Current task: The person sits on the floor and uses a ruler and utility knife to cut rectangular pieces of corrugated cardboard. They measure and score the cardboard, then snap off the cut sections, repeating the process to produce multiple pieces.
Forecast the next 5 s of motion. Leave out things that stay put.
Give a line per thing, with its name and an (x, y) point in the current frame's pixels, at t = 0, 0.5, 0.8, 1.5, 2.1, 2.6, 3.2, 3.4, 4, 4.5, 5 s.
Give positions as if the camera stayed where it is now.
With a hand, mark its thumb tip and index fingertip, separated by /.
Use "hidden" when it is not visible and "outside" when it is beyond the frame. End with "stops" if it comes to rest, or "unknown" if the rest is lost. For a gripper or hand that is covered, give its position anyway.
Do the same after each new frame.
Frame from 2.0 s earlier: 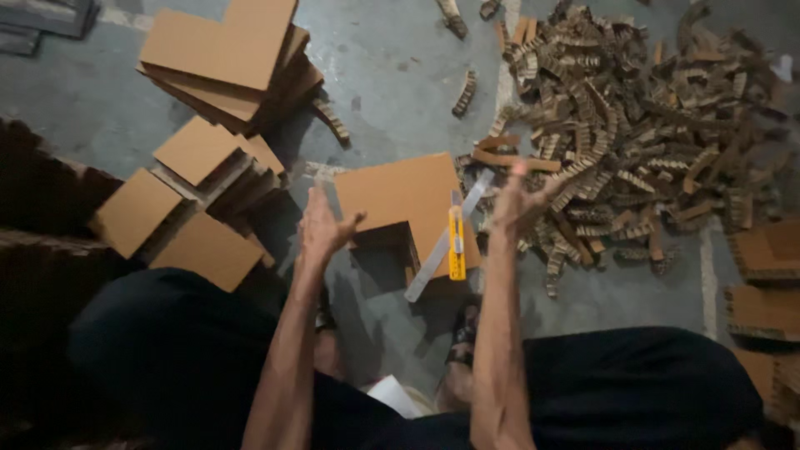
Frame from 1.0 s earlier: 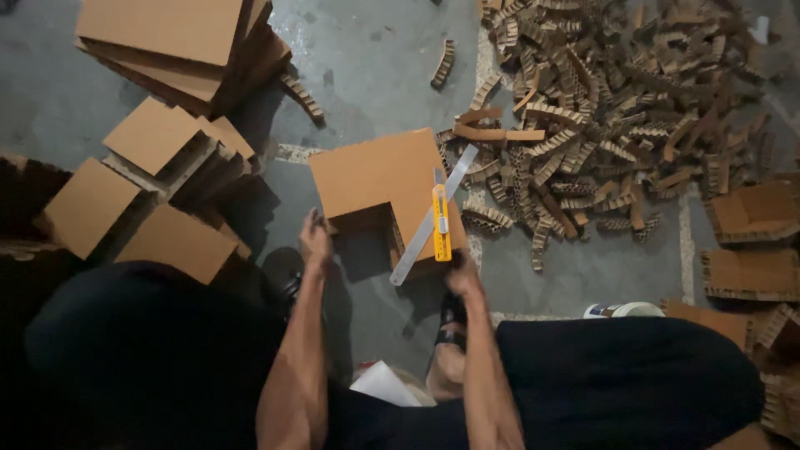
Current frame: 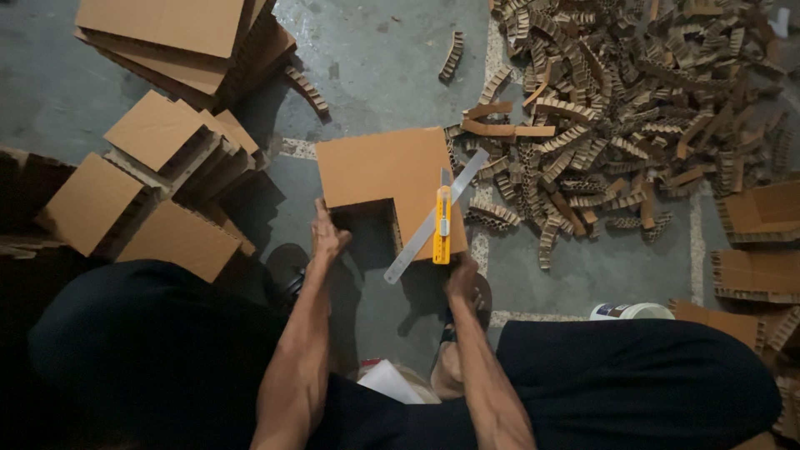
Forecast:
yellow utility knife: (442, 222) (442, 222) (442, 222) (442, 222) (442, 222) (442, 222) (442, 222) (442, 222) (448, 230) (408, 250) (433, 268)
steel ruler: (435, 216) (435, 216) (435, 216) (435, 216) (435, 216) (435, 216) (435, 216) (435, 216) (435, 216) (442, 217) (411, 207)
left hand: (342, 227)/(322, 196) (341, 228)/(326, 196) (350, 212)/(330, 180) (337, 211)/(327, 187) (337, 216)/(327, 188) (355, 235)/(341, 227) (394, 249)/(396, 241) (374, 238)/(370, 241) (372, 206)/(368, 150) (375, 206)/(369, 153) (377, 212)/(381, 153)
right hand: (460, 245)/(447, 245) (454, 243)/(448, 240) (439, 262)/(447, 251) (450, 256)/(446, 249) (441, 261)/(444, 254) (452, 268)/(462, 236) (446, 264)/(450, 244) (470, 265)/(473, 240) (444, 230)/(459, 229) (394, 265)/(420, 273) (419, 281)/(428, 280)

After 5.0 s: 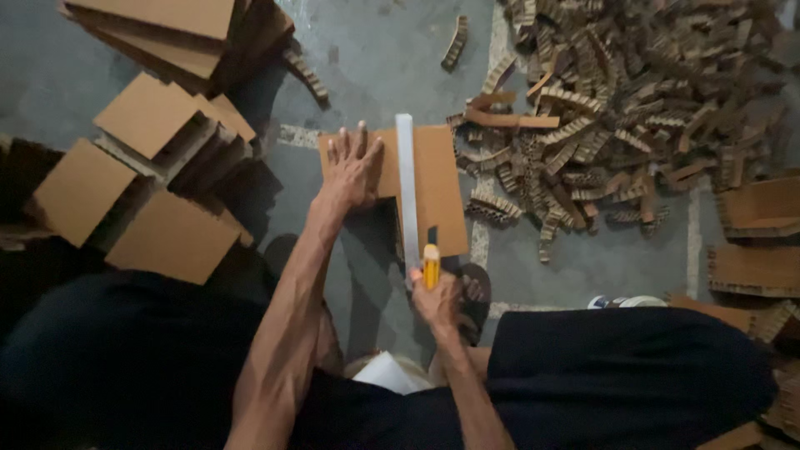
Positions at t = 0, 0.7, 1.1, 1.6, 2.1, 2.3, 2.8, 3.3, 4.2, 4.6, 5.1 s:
yellow utility knife: (431, 265) (437, 259) (435, 258) (436, 258) (438, 258) (438, 259) (437, 258) (437, 258) (434, 254) (437, 256) (423, 195)
steel ruler: (409, 200) (402, 181) (399, 180) (400, 181) (400, 181) (400, 181) (397, 181) (399, 180) (396, 178) (396, 182) (394, 184)
left hand: (372, 200)/(376, 139) (393, 202)/(387, 140) (394, 203)/(386, 140) (393, 203)/(376, 134) (393, 205)/(366, 132) (392, 205)/(367, 132) (392, 205)/(375, 135) (393, 204)/(390, 145) (393, 225)/(384, 145) (385, 220)/(387, 144) (388, 210)/(384, 146)
right hand: (414, 271)/(423, 271) (415, 258)/(420, 243) (414, 257)/(417, 241) (415, 257)/(418, 241) (416, 258)/(419, 241) (415, 258)/(419, 241) (414, 258)/(418, 241) (415, 257)/(419, 241) (413, 255)/(416, 240) (415, 255)/(417, 246) (423, 196)/(426, 198)

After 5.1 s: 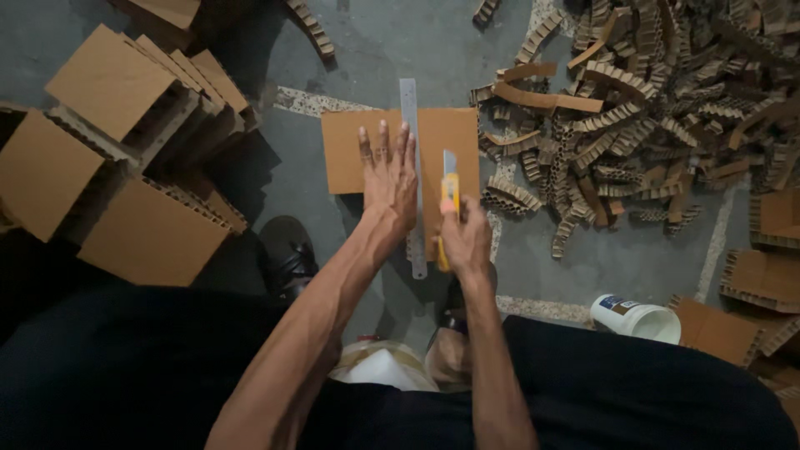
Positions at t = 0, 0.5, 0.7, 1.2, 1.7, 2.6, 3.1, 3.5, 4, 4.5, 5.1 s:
yellow utility knife: (449, 202) (432, 152) (432, 149) (432, 158) (441, 277) (460, 272) (499, 269) (439, 162) (433, 152) (429, 143) (439, 274)
steel ruler: (414, 179) (415, 178) (415, 177) (415, 181) (416, 184) (424, 180) (461, 184) (460, 171) stops
left hand: (405, 210)/(408, 137) (408, 195)/(416, 135) (404, 202)/(414, 134) (402, 207)/(412, 141) (399, 220)/(409, 138) (410, 226)/(408, 127) (392, 194)/(401, 113) stops
right hand: (448, 203)/(450, 202) (429, 154)/(437, 129) (429, 151)/(436, 127) (432, 162)/(431, 141) (436, 280)/(439, 252) (436, 262)/(440, 269) (482, 263)/(494, 257) (437, 164)/(444, 140) (433, 155)/(438, 130) (442, 153)/(436, 150) (435, 279)/(437, 250)

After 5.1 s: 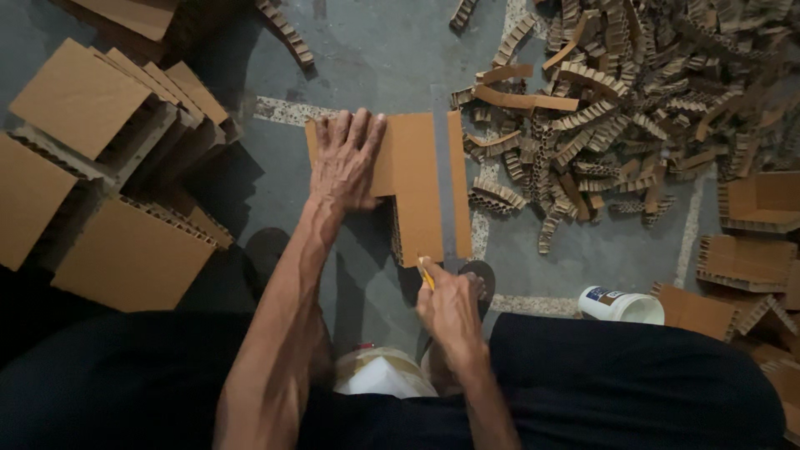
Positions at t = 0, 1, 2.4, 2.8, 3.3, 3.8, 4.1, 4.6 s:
yellow utility knife: (426, 275) (411, 174) (397, 204) (420, 260) (454, 265) (462, 279) (437, 263) (464, 238)
steel ruler: (445, 179) (445, 179) (445, 179) (445, 179) (435, 178) (480, 154) (424, 159) (421, 163)
L-shaped cardboard piece: (399, 169) (399, 169) (399, 169) (399, 169) (390, 163) (412, 143) (388, 149) (382, 154)
left hand: (368, 201)/(377, 114) (367, 188)/(366, 108) (358, 187)/(361, 107) (359, 197)/(361, 108) (372, 207)/(357, 106) (426, 213)/(332, 152) (410, 243)/(353, 181) (376, 256)/(381, 188)
right hand: (423, 280)/(422, 250) (405, 176)/(415, 145) (400, 214)/(398, 200) (417, 264)/(424, 238) (438, 253)/(455, 257) (446, 255)/(440, 253) (423, 243)/(419, 246) (454, 236)/(484, 212)

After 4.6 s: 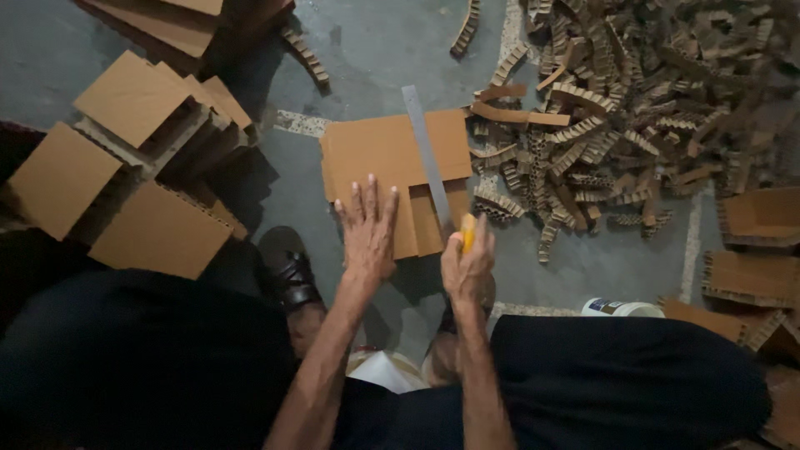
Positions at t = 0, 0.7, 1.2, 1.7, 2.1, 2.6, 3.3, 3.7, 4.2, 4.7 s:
yellow utility knife: (468, 235) (408, 140) (403, 130) (412, 185) (446, 214) (442, 212) (436, 210) stops
left hand: (386, 255)/(392, 189) (389, 261)/(390, 187) (406, 262)/(390, 184) (400, 257)/(393, 185) (404, 251)/(389, 184) (414, 192)/(395, 117) (409, 193)/(395, 117) (408, 193)/(395, 117) (407, 193)/(404, 123) (408, 191)/(406, 127)
right hand: (458, 233)/(486, 212) (406, 137)/(407, 126) (408, 133)/(405, 132) (415, 184)/(420, 181) (437, 214)/(449, 200) (429, 206)/(441, 199) (423, 203)/(433, 200) stops

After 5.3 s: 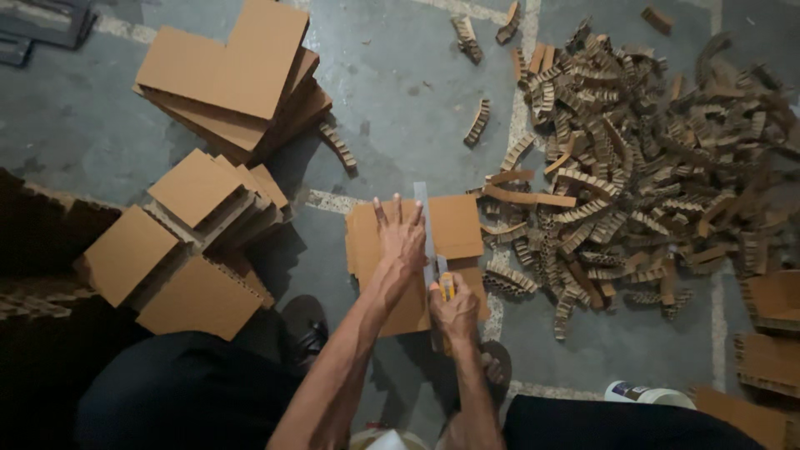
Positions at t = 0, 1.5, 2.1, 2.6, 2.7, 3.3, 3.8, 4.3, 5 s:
yellow utility knife: (446, 288) (438, 233) (460, 301) (471, 325) (469, 327) (451, 358) (466, 351) (452, 241) (443, 233)
steel ruler: (429, 260) (430, 266) (431, 261) (467, 272) (471, 284) (459, 315) stops
left hand: (423, 266)/(421, 215) (420, 262)/(421, 221) (426, 269)/(424, 218) (426, 343)/(409, 260) (421, 352)/(411, 263) (405, 326)/(413, 262) (404, 329)/(413, 263) (407, 326)/(415, 265) (408, 337)/(416, 265)
right hand: (433, 285)/(443, 280) (437, 237)/(435, 232) (447, 295)/(462, 283) (461, 306)/(476, 298) (456, 312)/(471, 303) (442, 342)/(452, 334) (454, 338)/(463, 327) (445, 240)/(449, 226) (439, 233)/(444, 214)

